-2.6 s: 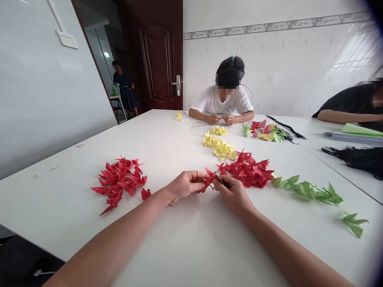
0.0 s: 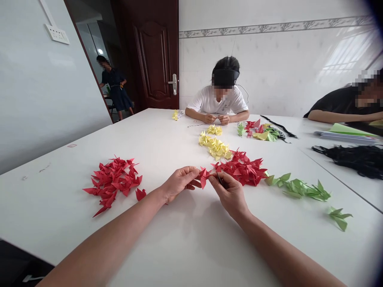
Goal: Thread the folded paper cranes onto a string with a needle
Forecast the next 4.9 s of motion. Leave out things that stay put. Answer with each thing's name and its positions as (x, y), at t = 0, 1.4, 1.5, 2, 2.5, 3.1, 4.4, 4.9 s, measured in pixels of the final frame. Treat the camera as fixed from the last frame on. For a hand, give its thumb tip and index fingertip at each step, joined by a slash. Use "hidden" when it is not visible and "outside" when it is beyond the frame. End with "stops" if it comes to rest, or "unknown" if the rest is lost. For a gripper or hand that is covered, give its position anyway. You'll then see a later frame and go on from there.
black thread snips: (220, 180) (229, 179) (221, 185) (214, 187) (212, 191) (209, 191) (236, 175) (232, 177)
red paper crane: (203, 177) (216, 175) hidden hidden hidden hidden hidden hidden
red paper crane: hidden (168, 195) (168, 196) (194, 187) (196, 185) (196, 186) (220, 180) hidden
left hand: (200, 171)/(202, 177) (171, 195)/(177, 192) (176, 194)/(181, 191) (194, 186)/(200, 180) (198, 186)/(201, 177) (198, 186)/(202, 178) (199, 193)/(208, 189) (174, 221)/(183, 216)
right hand: (211, 177)/(211, 181) (223, 177)/(222, 170) (216, 182)/(214, 174) (208, 191)/(204, 182) (206, 191)/(201, 186) (205, 190)/(202, 189) (226, 174)/(227, 172) (223, 177)/(224, 176)

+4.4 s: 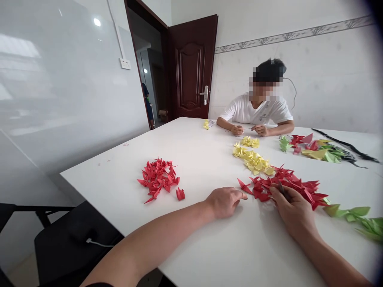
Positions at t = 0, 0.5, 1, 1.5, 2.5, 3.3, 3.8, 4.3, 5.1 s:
black thread snips: (283, 191) (279, 193) (259, 202) (259, 200) (267, 196) (266, 192) (259, 190) (253, 187) (249, 196)
red paper crane: (180, 194) (180, 194) (180, 194) (180, 194) (180, 194) (181, 191) (244, 185) (242, 190) (241, 192)
left hand: (237, 202)/(248, 200) (216, 221)/(224, 219) (122, 173)/(122, 169) (177, 182)/(177, 167) (254, 219)/(265, 207) (181, 192)/(181, 192) (241, 191)/(247, 192) (245, 196)/(249, 196) (246, 200)/(249, 187)
right hand: (271, 188)/(270, 186) (267, 191)/(267, 190) (251, 201)/(249, 198) (253, 199)/(249, 197) (252, 194)/(261, 207) (254, 188)/(249, 198) (262, 187)/(252, 187) (256, 187)/(247, 186) (251, 196)/(247, 195)

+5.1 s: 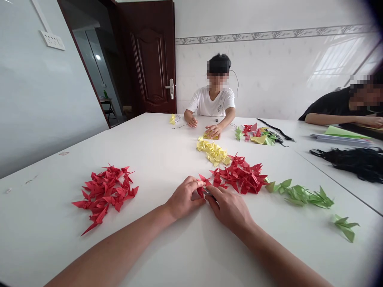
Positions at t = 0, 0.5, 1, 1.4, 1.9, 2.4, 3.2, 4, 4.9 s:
red paper crane: (201, 191) (202, 193) (200, 193) (201, 191) (201, 191) (201, 190) (200, 190) (198, 179) (208, 179)
left hand: (206, 200)/(208, 184) (206, 201)/(210, 186) (206, 198)/(208, 183) (205, 199)/(208, 183) (203, 197)/(208, 184) (204, 196)/(208, 182) (204, 193)/(205, 179) (201, 184)/(198, 174) (197, 189)/(202, 177)

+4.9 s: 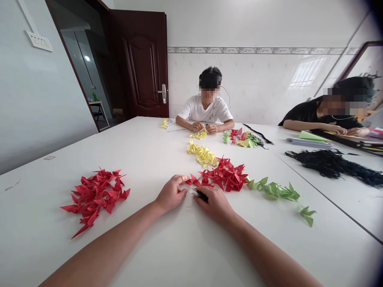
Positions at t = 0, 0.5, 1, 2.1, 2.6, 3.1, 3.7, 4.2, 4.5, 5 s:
black thread snips: (200, 195) (200, 195) (204, 187) (205, 191) (210, 187) (212, 187) (210, 190) (208, 186) (212, 184) (209, 190)
red paper crane: hidden hidden hidden hidden hidden hidden (121, 177) (146, 171) (198, 190) (195, 195)
left hand: (186, 189)/(191, 179) (186, 187)/(192, 181) (192, 175)/(189, 166) (190, 176)/(191, 171) (187, 178)/(190, 173) (189, 191)/(198, 184) (114, 182)/(127, 177) (150, 175)/(155, 178) (194, 194)/(199, 198) (193, 188)/(197, 184)
right hand: (198, 198)/(193, 192) (197, 198)/(192, 192) (200, 189)/(199, 193) (201, 191)/(199, 193) (203, 186)/(202, 186) (203, 187)/(204, 183) (203, 190)/(203, 188) (204, 189)/(202, 190) (206, 186)/(205, 189) (203, 188)/(202, 192)

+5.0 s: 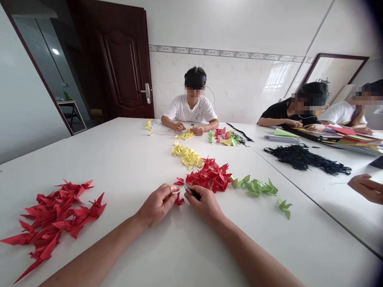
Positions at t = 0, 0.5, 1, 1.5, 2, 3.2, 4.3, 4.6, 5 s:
black thread snips: (193, 193) (194, 189) (192, 191) (192, 190) (194, 191) (182, 195) (181, 194) (182, 194) (188, 197)
red paper crane: (179, 199) (181, 197) (181, 199) (178, 195) (176, 191) (176, 196) (175, 195) (175, 192) (168, 179)
left hand: (176, 193)/(180, 188) (181, 200)/(185, 197) (181, 200)/(186, 198) (177, 196)/(181, 199) (175, 192)/(178, 187) (179, 197)/(180, 192) (177, 198)/(180, 193) (175, 193)/(177, 190) (169, 177)/(169, 173)
right hand: (187, 191)/(186, 195) (188, 191)/(187, 195) (187, 193)/(189, 198) (184, 190)/(183, 189) (186, 192)/(185, 187) (187, 197)/(188, 198) (190, 199)/(188, 202) (186, 197)/(187, 199) (185, 196)/(183, 194)

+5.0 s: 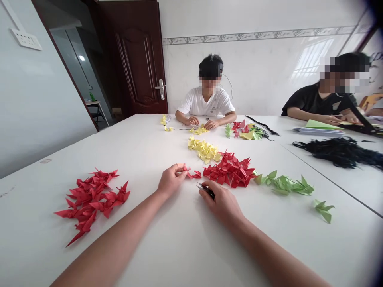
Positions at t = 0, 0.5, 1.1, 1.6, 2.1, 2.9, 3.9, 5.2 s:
black thread snips: (207, 191) (209, 192) (208, 192) (209, 191) (203, 197) (206, 195) (203, 195) (206, 186)
red paper crane: hidden hidden hidden (186, 182) (186, 184) (192, 190) (181, 172) (190, 175)
left hand: (187, 171)/(187, 167) (149, 164)/(155, 160) (123, 167)/(124, 167) (192, 187)/(191, 182) (193, 191)/(193, 184) (194, 191)/(198, 185) (185, 179)/(179, 162) (185, 178)/(187, 172)
right hand: (204, 189)/(202, 187) (201, 193)/(202, 189) (203, 192)/(201, 189) (202, 193)/(201, 189) (197, 198)/(194, 194) (199, 194)/(196, 193) (197, 196)/(194, 192) (201, 189)/(199, 185)

